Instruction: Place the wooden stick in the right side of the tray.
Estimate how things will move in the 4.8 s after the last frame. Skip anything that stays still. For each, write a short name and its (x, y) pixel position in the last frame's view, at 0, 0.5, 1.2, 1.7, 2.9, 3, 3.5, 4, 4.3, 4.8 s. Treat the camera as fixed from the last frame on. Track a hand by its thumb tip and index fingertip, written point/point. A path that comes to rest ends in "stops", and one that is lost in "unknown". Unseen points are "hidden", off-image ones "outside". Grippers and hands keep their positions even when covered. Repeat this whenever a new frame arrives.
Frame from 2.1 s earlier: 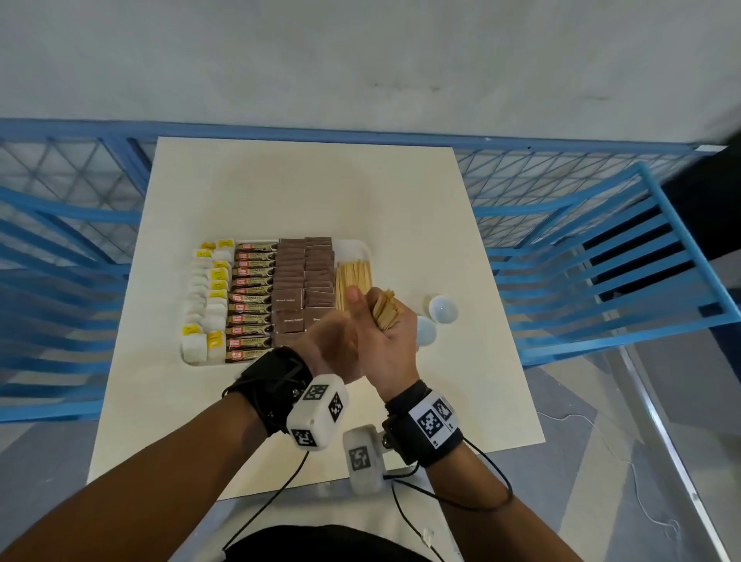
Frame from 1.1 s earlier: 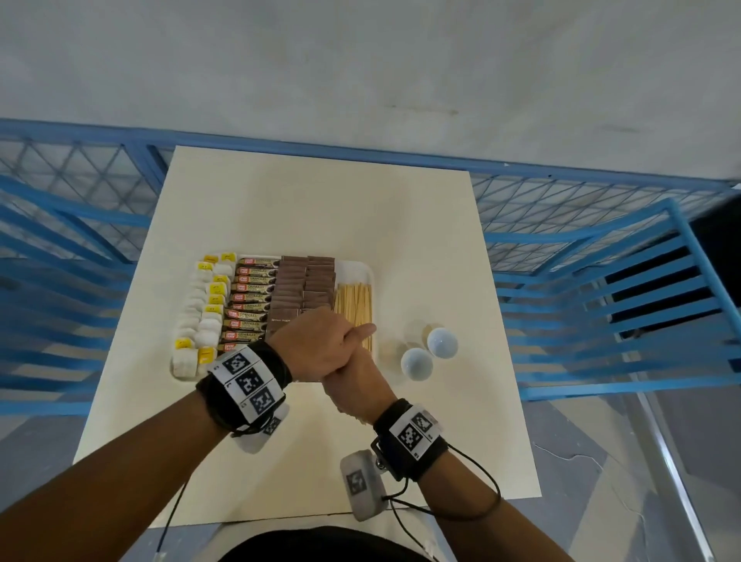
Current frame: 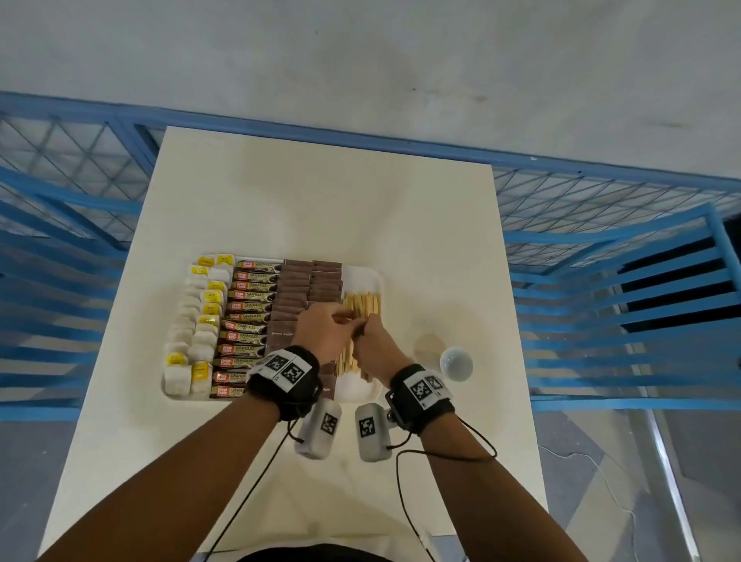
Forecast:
bundle of wooden sticks: (352, 342) (353, 330) (358, 335) (364, 340) (362, 338) stops
left hand: (363, 317)/(358, 315) (351, 312)/(352, 318) (345, 318)/(348, 324) (363, 386)/(357, 325) (356, 357)/(354, 320) (358, 353)/(357, 314) (362, 365)/(357, 321) (361, 377)/(356, 326) (366, 374)/(364, 325) (372, 368)/(362, 330)
right hand: (359, 338)/(354, 331) (350, 326)/(349, 331) (373, 333)/(368, 328) (372, 365)/(370, 329) (371, 332)/(371, 315) (368, 332)/(370, 317) (370, 343)/(370, 323) (366, 368)/(368, 325) (368, 365)/(377, 329) (372, 364)/(374, 331)

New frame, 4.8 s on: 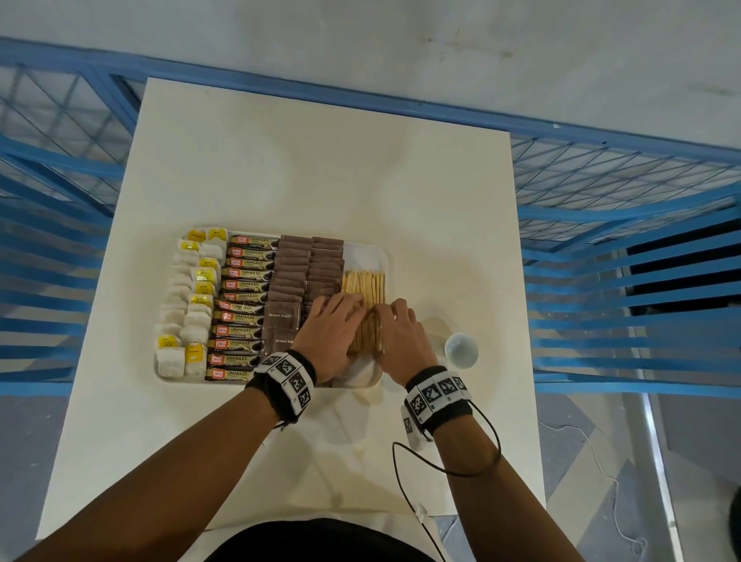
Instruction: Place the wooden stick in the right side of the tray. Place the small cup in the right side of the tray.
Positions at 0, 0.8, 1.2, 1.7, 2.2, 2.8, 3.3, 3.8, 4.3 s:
bundle of wooden sticks: (367, 315) (406, 258) stops
white tray of packets: (273, 307) (276, 310) (290, 299) (330, 255) (326, 252) stops
small white cup: hidden (440, 359) (440, 359) (440, 359) (440, 359) (423, 367) (413, 337) (389, 291) (389, 274)
small white cup: (461, 350) (461, 350) (461, 350) (461, 350) (461, 350) (461, 350) (458, 319) (449, 232) (457, 231)
left hand: (374, 354)/(364, 313) (220, 399)/(222, 387) (236, 375)/(240, 375) (277, 322)/(284, 322) (280, 321)/(286, 316) (440, 407)/(429, 345) (448, 364)/(432, 322) (433, 308)/(405, 273) (431, 291)/(404, 261)
right hand: (374, 349)/(377, 314) (326, 391)/(330, 384) (343, 377)/(346, 373) (382, 327)/(382, 325) (380, 326)/(379, 320) (474, 379)/(452, 324) (453, 340)/(460, 302) (442, 248)/(458, 221) (450, 238)/(461, 214)

